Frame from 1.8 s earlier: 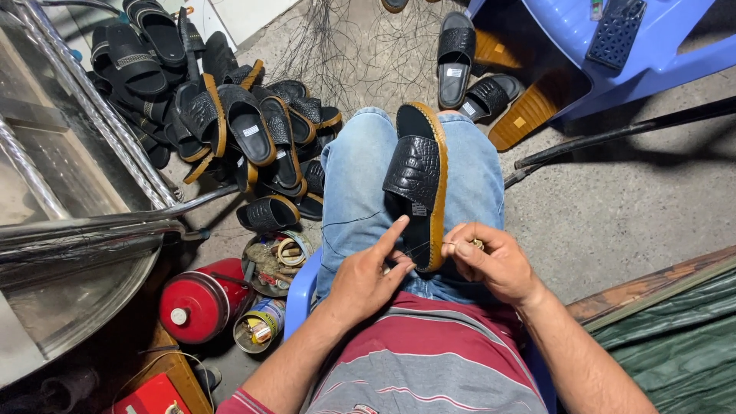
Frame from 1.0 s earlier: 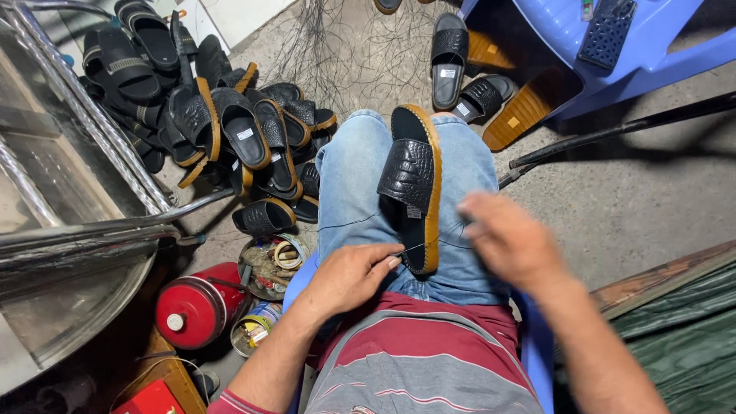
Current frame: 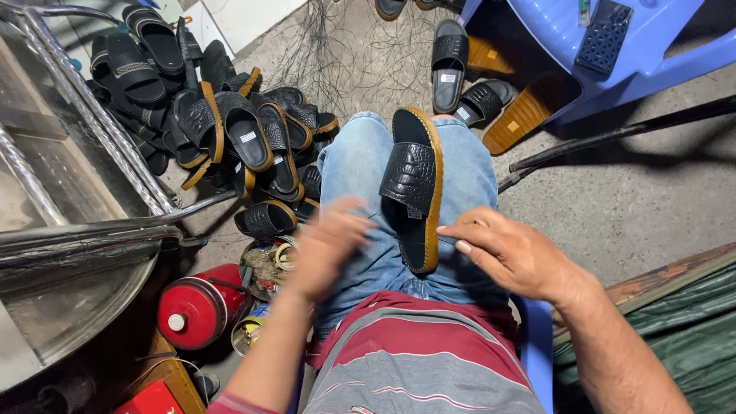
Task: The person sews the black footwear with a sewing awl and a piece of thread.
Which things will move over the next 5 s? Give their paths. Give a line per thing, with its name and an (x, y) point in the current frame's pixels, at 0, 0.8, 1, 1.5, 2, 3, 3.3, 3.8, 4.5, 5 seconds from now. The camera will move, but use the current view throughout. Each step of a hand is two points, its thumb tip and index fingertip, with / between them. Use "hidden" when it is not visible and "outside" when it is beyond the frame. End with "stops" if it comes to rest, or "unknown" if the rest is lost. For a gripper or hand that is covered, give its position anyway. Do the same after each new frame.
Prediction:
sewing awl: (453, 238) (499, 199) (464, 239) (441, 245) (447, 243) (439, 248) (441, 253) (472, 243) (616, 185) (457, 245)
black sewing thread: (379, 230) (362, 219) (352, 222) (345, 227) (340, 228) (343, 222) (343, 224) (345, 219) (440, 241) (414, 245)
left hand: (358, 236)/(366, 215) (331, 234)/(342, 229) (176, 227)/(141, 226) (424, 256)/(423, 248) (432, 251)/(434, 248) (414, 243)/(421, 234) (415, 252)/(435, 230) (420, 260)/(428, 230) (392, 240)/(401, 237) (397, 261)/(405, 250)
right hand: (458, 244)/(441, 234) (510, 208)/(485, 184) (473, 247)/(457, 228) (457, 252)/(436, 241) (461, 246)/(440, 238) (442, 253)/(431, 248) (460, 270)/(435, 253) (453, 245)/(449, 245) (644, 134)/(647, 156) (449, 249)/(441, 239)

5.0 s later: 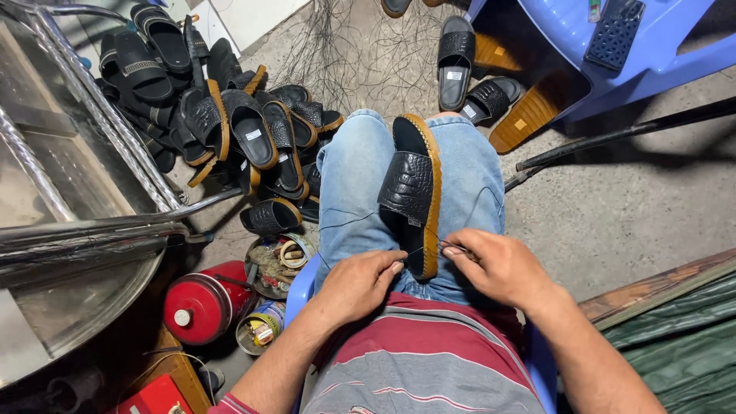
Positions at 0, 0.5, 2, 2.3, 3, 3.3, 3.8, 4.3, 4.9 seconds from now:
sewing awl: (460, 251) (464, 240) (443, 248) (441, 249) (444, 252) (444, 252) (470, 251) (462, 257) (662, 186)
black sewing thread: (416, 250) (412, 242) (344, 225) (342, 225) (348, 225) (350, 226) (349, 226) (414, 249) (447, 245)
left hand: (398, 266)/(407, 255) (370, 314)/(377, 322) (423, 259)/(420, 248) (425, 254)/(426, 249) (408, 274)/(412, 270) (412, 247)/(412, 229) (415, 254)/(435, 235) (404, 274)/(411, 235) (407, 258)/(411, 243)
right hand: (452, 254)/(444, 244) (444, 241)/(444, 238) (458, 257)/(437, 247) (459, 257)/(437, 250) (451, 262)/(436, 252) (451, 260)/(437, 249) (453, 255)/(447, 246) (457, 250)/(440, 259) (650, 173)/(659, 153)

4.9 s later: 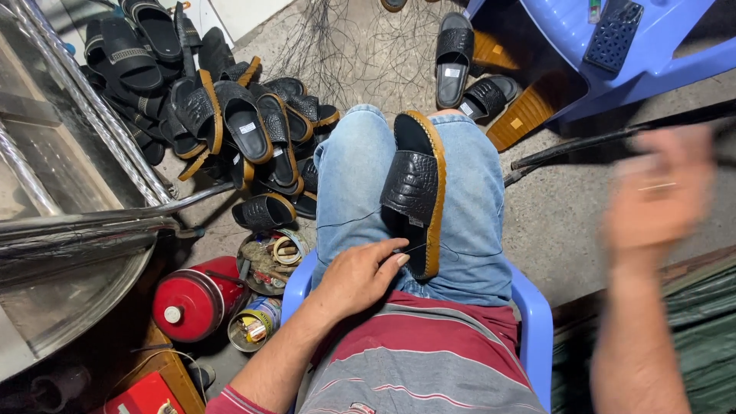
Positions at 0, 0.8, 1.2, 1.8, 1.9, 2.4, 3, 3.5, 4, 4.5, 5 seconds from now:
sewing awl: (655, 187) (466, 244) (457, 242) (445, 243) (444, 243) (446, 242) (441, 245) (440, 246) (477, 240) (426, 248) (443, 244)
black sewing thread: (443, 245) (427, 241) (368, 215) (346, 223) (345, 223) (345, 224) (350, 223) (347, 225) (351, 219) (398, 244) (445, 234)
left hand: (403, 258)/(407, 242) (411, 254)/(419, 240) (342, 222)/(357, 202) (421, 255)/(425, 248) (421, 251)/(426, 247) (429, 251)/(432, 245) (409, 266)/(410, 266) (416, 251)/(430, 227) (425, 254)/(438, 220) (410, 252)/(404, 225) (400, 256)/(410, 246)
right hand: (644, 174)/(653, 155) (447, 244)/(447, 242) (462, 252)/(444, 237) (456, 248)/(438, 242) (456, 247)/(437, 240) (449, 250)/(438, 241) (444, 253)/(432, 245) (446, 257)/(433, 244) (453, 240)/(449, 233) (420, 252)/(411, 243) (484, 208)/(478, 193)

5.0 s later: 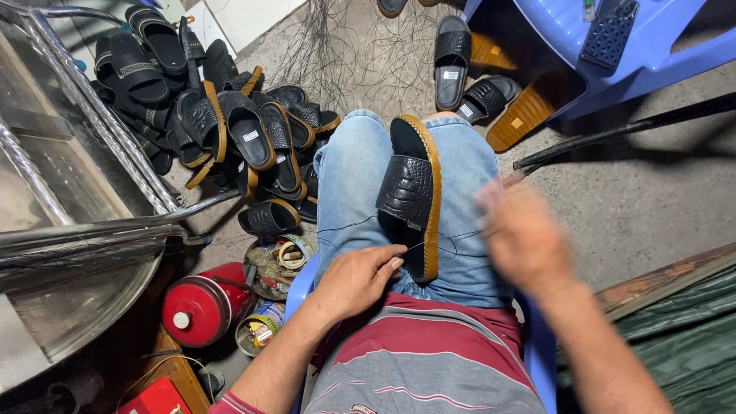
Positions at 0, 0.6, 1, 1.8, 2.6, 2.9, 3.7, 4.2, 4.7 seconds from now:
sewing awl: (441, 247) (463, 242) (457, 233) (442, 246) (440, 243) stops
black sewing thread: (442, 238) (426, 238) (349, 226) (344, 231) (346, 229) (347, 228) (402, 242) (342, 238) (340, 227)
left hand: (398, 261)/(408, 250) (405, 253)/(418, 236) (416, 258)/(422, 255) (423, 253)/(423, 248) (403, 261)/(409, 262) (401, 244)/(398, 233) (381, 248)/(399, 230) (420, 248)/(421, 244) (393, 274)/(391, 272)
right hand: (480, 212)/(474, 197) (443, 240)/(441, 240) (455, 257)/(444, 229) (454, 251)/(434, 243) (444, 253)/(433, 243) (440, 251)/(430, 242) (448, 253)/(431, 242) (447, 254)/(431, 245) (438, 253)/(429, 243)

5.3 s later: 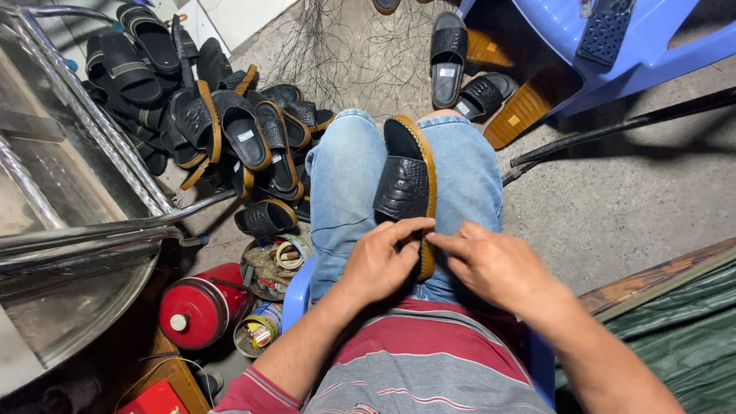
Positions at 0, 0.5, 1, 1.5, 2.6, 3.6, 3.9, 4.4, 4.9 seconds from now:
sewing awl: (439, 245) (463, 242) (481, 203) (444, 237) (444, 233) (444, 236) (438, 238) (438, 238) (475, 231)
black sewing thread: (343, 225) (342, 222) (414, 231) (411, 239) (356, 222) (341, 231) (343, 231) (338, 229) (340, 226)
left hand: (415, 244)/(432, 223) (413, 253)/(426, 221) (401, 236)/(404, 232) (393, 255)/(404, 249) (226, 212)/(237, 211) (426, 242)/(428, 238) (416, 246)/(420, 242) (404, 244)/(414, 234) (410, 231)/(426, 208)
right hand: (451, 261)/(433, 243) (440, 249)/(441, 249) (452, 203)/(458, 206) (439, 237)/(433, 230) (451, 243)/(436, 230) (454, 240)/(436, 233) (441, 245)/(430, 236) (436, 246)/(425, 237) (494, 246)/(466, 223)

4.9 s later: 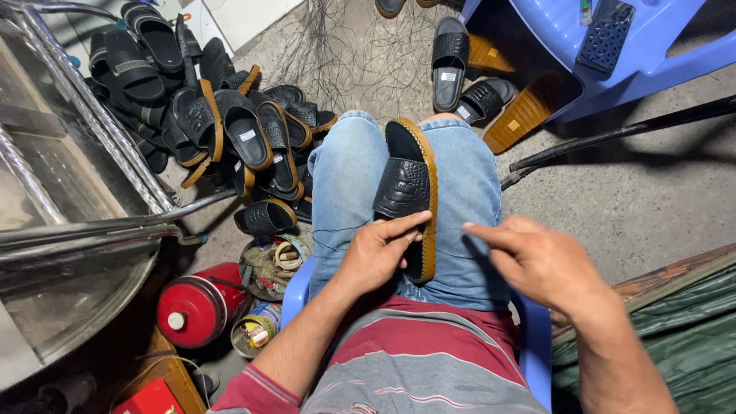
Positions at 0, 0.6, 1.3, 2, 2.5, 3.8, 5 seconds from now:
sewing awl: (476, 237) (423, 249) (451, 237) (464, 239) (463, 234) (442, 237) (494, 235)
black sewing thread: (343, 230) (390, 249) (414, 240) (420, 235) (350, 229) (344, 239) (340, 234)
left hand: (412, 236)/(428, 214) (399, 261)/(388, 244) (394, 256)/(403, 245) (406, 250)/(412, 237) (259, 210)/(279, 215) (424, 250)/(427, 240) (409, 227)/(422, 208)
right hand: (495, 253)/(467, 229) (423, 253)/(410, 242) (445, 240)/(438, 224) (444, 241)/(443, 236) (465, 243)/(449, 227) (442, 243)/(434, 233) (508, 246)/(482, 226)

